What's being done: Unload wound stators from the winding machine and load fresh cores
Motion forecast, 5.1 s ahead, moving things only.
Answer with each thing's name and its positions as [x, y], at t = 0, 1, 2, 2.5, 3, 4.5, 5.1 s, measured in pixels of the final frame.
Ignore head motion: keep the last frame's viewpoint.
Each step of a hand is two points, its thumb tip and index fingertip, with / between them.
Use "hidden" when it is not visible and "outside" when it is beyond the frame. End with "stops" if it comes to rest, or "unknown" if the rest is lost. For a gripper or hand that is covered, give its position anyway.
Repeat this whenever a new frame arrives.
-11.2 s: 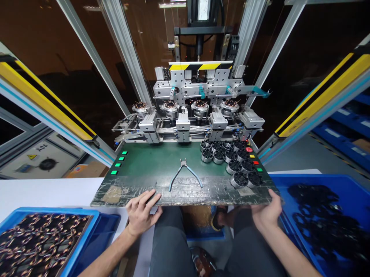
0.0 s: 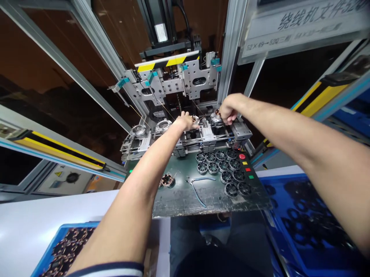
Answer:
copper-wound stator: [195, 120] [152, 201] [152, 195] stops
copper-wound stator: [219, 113] [170, 203] [165, 194] stops
bare stator core: [202, 168] [202, 168] [195, 173] [127, 153] [133, 123] hidden [136, 127]
bare stator core: [213, 168] [213, 168] [216, 172] [167, 148] [160, 121] [164, 124] [164, 124]
left hand: [203, 126]/[192, 122] [156, 210]/[151, 210] [199, 184]/[195, 180] [129, 176]/[118, 145] [137, 129]/[132, 119] [141, 113]/[141, 116] [203, 166]/[202, 159]
right hand: [220, 115]/[227, 114] [169, 218]/[172, 218] [208, 179]/[214, 178] [156, 172]/[163, 139] [162, 127]/[160, 115] [142, 114]/[146, 117] [206, 162]/[210, 161]

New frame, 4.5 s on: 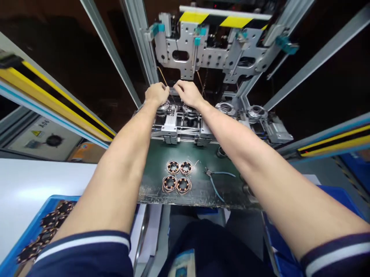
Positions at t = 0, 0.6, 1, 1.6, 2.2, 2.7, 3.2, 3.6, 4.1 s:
bare stator core: [221, 152] [225, 152] [221, 143] [227, 100] [227, 100] [226, 109] stops
bare stator core: hidden [236, 154] [273, 152] [269, 102] [264, 102] [260, 111] stops
left hand: [169, 83]/[166, 88] [229, 161]/[228, 154] [237, 156]/[226, 141] [232, 110]/[233, 95] [230, 109]/[231, 96] [240, 91]/[230, 95] [241, 92]/[228, 98] [203, 74]/[199, 77] [171, 88]/[168, 92]
right hand: [176, 84]/[175, 90] [234, 158]/[237, 158] [274, 160]/[275, 159] [267, 111]/[265, 97] [263, 113]/[256, 101] [248, 86]/[241, 91] unknown

